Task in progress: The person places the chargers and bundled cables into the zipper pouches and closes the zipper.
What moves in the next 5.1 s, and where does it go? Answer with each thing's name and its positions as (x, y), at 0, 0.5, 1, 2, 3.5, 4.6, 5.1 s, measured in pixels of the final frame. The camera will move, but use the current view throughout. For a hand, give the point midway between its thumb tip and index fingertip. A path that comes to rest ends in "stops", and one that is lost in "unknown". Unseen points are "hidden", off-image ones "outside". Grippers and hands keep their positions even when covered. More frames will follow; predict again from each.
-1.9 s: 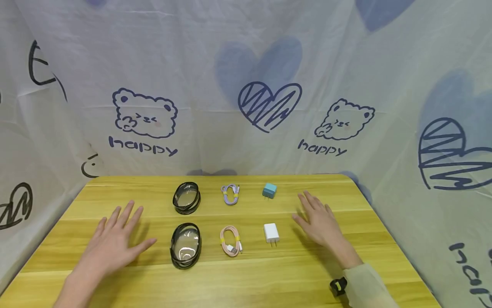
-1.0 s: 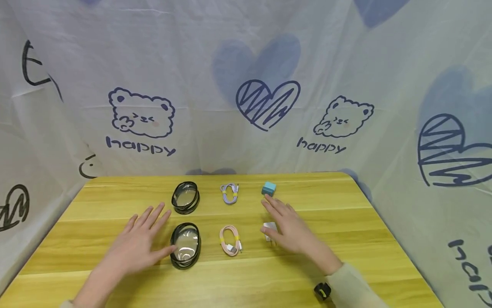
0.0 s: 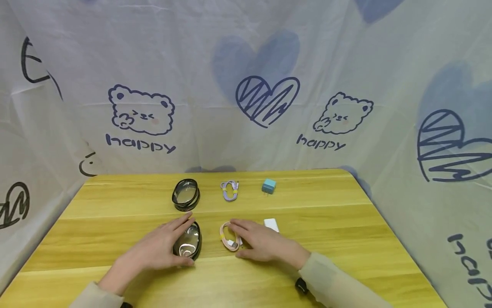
coiled pink cable: (230, 237) (228, 239) (228, 238) (208, 234) (204, 235) (198, 237) (197, 240)
left hand: (196, 234) (197, 232) (195, 226) (195, 224) (195, 220) (188, 221) (189, 222)
right hand: (231, 234) (226, 235) (226, 233) (203, 230) (197, 233) (205, 233) (204, 230)

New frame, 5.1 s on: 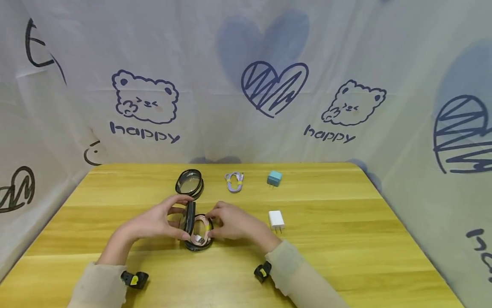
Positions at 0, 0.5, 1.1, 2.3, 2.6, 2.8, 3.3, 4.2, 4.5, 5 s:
white charger plug: (276, 219) (276, 219) (276, 219) (276, 219) (276, 219) (275, 219) (265, 213) (226, 212) (214, 217) (201, 225)
right hand: (207, 222) (219, 207) (257, 203) (271, 215) (270, 215) (270, 214) (261, 209) (225, 209) (213, 215) (198, 221)

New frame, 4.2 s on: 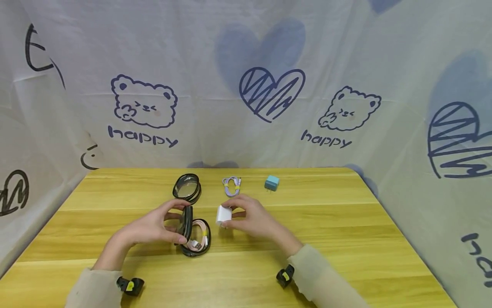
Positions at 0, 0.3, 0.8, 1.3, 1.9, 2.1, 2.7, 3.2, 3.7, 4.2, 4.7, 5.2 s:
clear oval zipper pouch with black trim: (193, 234) (192, 234) (193, 234) (192, 234) (194, 233) (193, 233) (195, 235) (195, 235) (196, 235) (198, 235) (202, 238) (202, 239)
coiled pink cable: (198, 236) (198, 236) (198, 236) (198, 236) (198, 236) (198, 236) (198, 236) (198, 242) (198, 242) (198, 242) (202, 246) (199, 247)
white charger plug: (224, 216) (212, 221) (198, 229) (198, 230) (199, 230) (198, 230) (198, 230) (197, 228) (197, 228) (199, 228) (204, 233) (205, 235)
left hand: (189, 217) (189, 217) (189, 218) (188, 218) (192, 218) (195, 218) (203, 224) (198, 219) (191, 228) (194, 227) (200, 227) (201, 227)
right hand: (222, 213) (210, 219) (195, 226) (195, 227) (204, 219) (207, 215) (204, 218) (205, 221) (206, 223) (206, 221) stops

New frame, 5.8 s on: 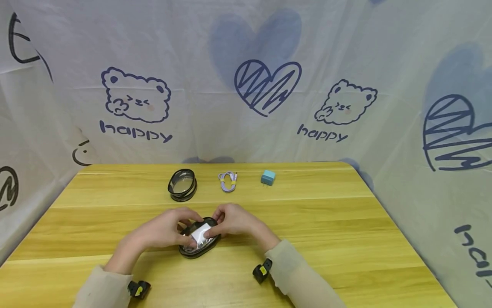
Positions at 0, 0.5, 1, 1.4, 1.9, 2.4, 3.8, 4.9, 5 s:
right hand: (210, 225) (209, 212) (208, 215) (208, 218) (209, 218) (209, 217) (216, 218) (223, 226) (223, 227)

